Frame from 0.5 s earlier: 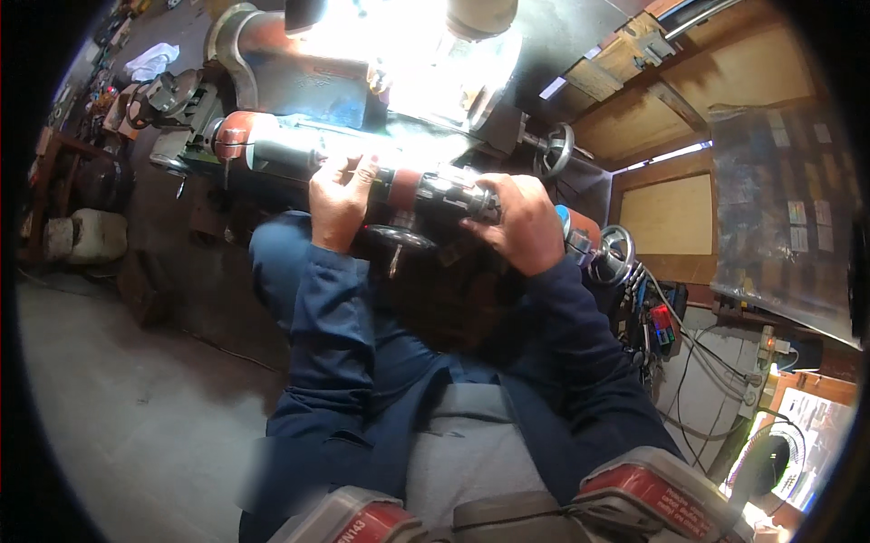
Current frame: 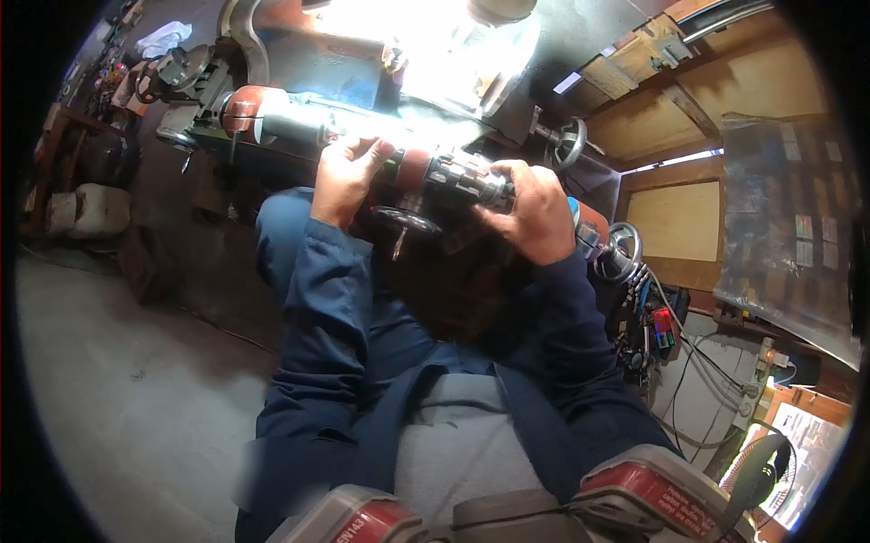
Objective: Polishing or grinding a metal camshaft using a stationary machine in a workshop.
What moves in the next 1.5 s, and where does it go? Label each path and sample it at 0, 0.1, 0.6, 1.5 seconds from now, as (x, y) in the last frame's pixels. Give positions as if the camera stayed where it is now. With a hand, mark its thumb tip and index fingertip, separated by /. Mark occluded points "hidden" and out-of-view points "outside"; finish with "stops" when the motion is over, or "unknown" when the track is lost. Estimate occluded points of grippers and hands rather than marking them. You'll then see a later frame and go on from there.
metal camshaft: (449, 175) (446, 174) (435, 173) (359, 122)
left hand: (390, 143)/(389, 139) (391, 142)/(390, 139) (379, 138)/(385, 135) (314, 122)/(338, 105)
right hand: (487, 207)/(500, 170) (484, 205)/(499, 171) (481, 201)/(495, 168) (552, 340)/(567, 326)

